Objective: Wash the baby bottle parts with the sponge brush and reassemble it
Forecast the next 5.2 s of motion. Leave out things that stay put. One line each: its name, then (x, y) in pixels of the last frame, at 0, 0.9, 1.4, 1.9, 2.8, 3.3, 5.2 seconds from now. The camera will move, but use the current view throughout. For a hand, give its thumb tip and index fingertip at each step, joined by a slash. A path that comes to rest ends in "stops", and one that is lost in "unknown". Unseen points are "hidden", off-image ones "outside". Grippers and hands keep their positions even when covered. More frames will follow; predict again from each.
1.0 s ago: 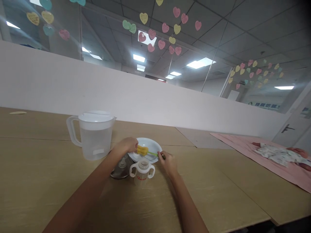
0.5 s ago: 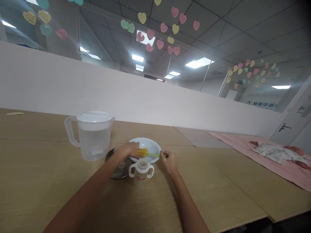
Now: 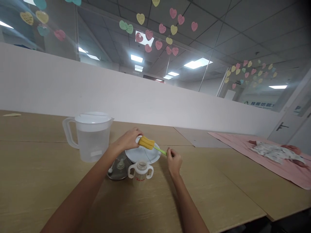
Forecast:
yellow sponge brush with green handle: (154, 146) (156, 146) (154, 148) (156, 147) (166, 135) (154, 142) hidden
clear baby bottle with white handles: (141, 171) (141, 171) (141, 171) (141, 171) (148, 137) (134, 135) (149, 176)
white screw collar ring: (138, 139) (134, 139) (120, 162) (120, 166) stops
left hand: (139, 145)/(144, 138) (133, 142)/(132, 142) (125, 162)/(122, 157) (134, 156)/(131, 154) (149, 144)/(152, 129) (136, 138)/(140, 131) (152, 185)/(160, 173)
right hand: (169, 149)/(168, 157) (172, 148)/(170, 157) (171, 149)/(169, 156) (173, 149)/(170, 156) (173, 146)/(169, 149) (166, 148)/(165, 149) (160, 161)/(161, 166)

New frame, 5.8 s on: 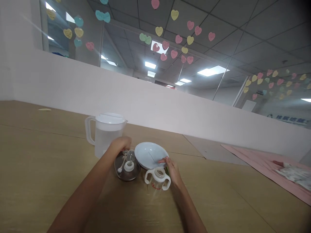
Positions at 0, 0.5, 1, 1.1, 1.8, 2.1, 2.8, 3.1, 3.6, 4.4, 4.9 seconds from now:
clear nipple with weighted straw: (123, 160) (121, 161) (130, 147) (133, 143) (151, 134) (154, 133) (159, 137) (162, 143) (166, 146) (167, 150) (169, 151)
thin wire straw brush: (153, 157) (153, 157) (156, 156) (160, 154) hidden hidden hidden hidden hidden hidden hidden
left hand: (130, 152)/(129, 152) (129, 161)/(125, 160) unknown
right hand: (167, 157)/(160, 162) (163, 158)/(155, 165) (166, 157)/(162, 161) (167, 157)/(165, 158) (179, 154)/(180, 153) (180, 155)/(180, 154) (182, 155)/(183, 154) (183, 155)/(184, 154) (183, 154)/(185, 154) (176, 156)/(177, 155) (171, 154)/(169, 156)

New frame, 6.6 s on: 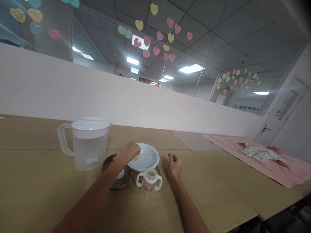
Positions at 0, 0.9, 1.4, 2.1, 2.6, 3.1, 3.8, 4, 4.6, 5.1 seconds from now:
white screw collar ring: (121, 174) (121, 174) (121, 174) (121, 174) (121, 174) (120, 173) (158, 156) (165, 156) (172, 158) (162, 163)
clear nipple with weighted straw: (138, 155) (149, 140) (161, 150) (158, 162) (150, 172) (150, 172) (150, 172) (155, 168) (168, 159) (163, 160)
thin wire straw brush: (155, 154) (153, 156) hidden hidden (150, 154) (147, 157) (145, 157) stops
left hand: (136, 154)/(138, 157) (149, 143)/(150, 143) (159, 153)/(163, 153) (160, 162)/(160, 166) (133, 158)/(135, 157) (122, 169)/(123, 165) (157, 151)/(154, 155) (161, 159)/(161, 162) (165, 166)/(170, 169) (150, 175)/(152, 160)
right hand: (170, 153)/(168, 158) (162, 157)/(161, 163) (162, 156)/(161, 162) (160, 157)/(160, 162) (161, 157)/(160, 162) (161, 157)/(161, 161) (154, 162)/(162, 150) (161, 159)/(167, 151) (169, 158)/(173, 152) (157, 166)/(160, 157)

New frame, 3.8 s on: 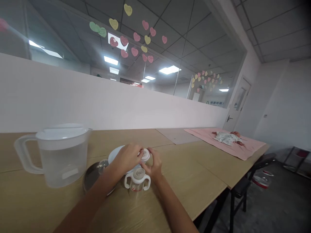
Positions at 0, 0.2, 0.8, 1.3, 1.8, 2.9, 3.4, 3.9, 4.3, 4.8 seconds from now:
clear baby bottle with white handles: (138, 181) (138, 181) (138, 181) (138, 181) (131, 182) stops
white screw collar ring: (145, 155) (151, 154) (159, 154) (149, 160) (134, 169) (137, 173) stops
clear nipple with weighted straw: (139, 173) (143, 168) (155, 157) (151, 159) (140, 174) (139, 167) stops
left hand: (143, 151)/(141, 155) (148, 158)/(148, 160) (152, 163)/(157, 165) (138, 175)/(139, 160) (135, 185)/(128, 168) (135, 182)/(133, 167) (138, 185)/(133, 167) (137, 185)/(134, 174) (137, 184)/(128, 165) (136, 185)/(130, 166)
right hand: (141, 162)/(148, 149) (148, 158)/(152, 149) (156, 156)/(159, 149) (144, 165)/(146, 156) (132, 177)/(132, 167) (135, 173)/(139, 161) unknown

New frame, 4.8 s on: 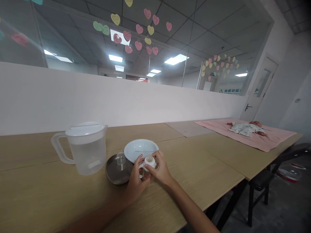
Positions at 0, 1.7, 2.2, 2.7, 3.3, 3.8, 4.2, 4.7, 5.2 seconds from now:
clear dome bottle cap: (121, 159) hidden (143, 149) (152, 158) (151, 159) (150, 160) (151, 159) (148, 159) (146, 160)
left hand: (150, 173)/(143, 156) (121, 160)/(123, 154) (144, 153)/(145, 143) (151, 163)/(154, 153) (150, 163)/(155, 152) (151, 164)/(156, 151) (148, 165)/(146, 144) (145, 169)/(144, 147) (147, 168)/(148, 149)

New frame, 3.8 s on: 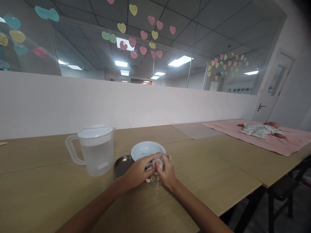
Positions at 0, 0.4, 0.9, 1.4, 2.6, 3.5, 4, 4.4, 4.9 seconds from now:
white screw collar ring: (157, 164) (158, 166) (154, 166) (153, 166) (153, 168) (150, 167) (153, 168) (155, 166) (149, 157)
clear nipple with weighted straw: hidden hidden hidden hidden (153, 164) (150, 163) (153, 163) (156, 162) (150, 152)
left hand: (158, 166)/(163, 152) (155, 167)/(153, 146) (152, 170)/(151, 149) (154, 170)/(155, 151) unknown
right hand: (157, 163)/(156, 155) (156, 163)/(157, 156) (152, 171)/(153, 162) (151, 172)/(151, 164) (151, 175)/(150, 165) (150, 176)/(149, 168) (149, 177)/(151, 160) (148, 177)/(152, 157) (149, 176)/(150, 164)

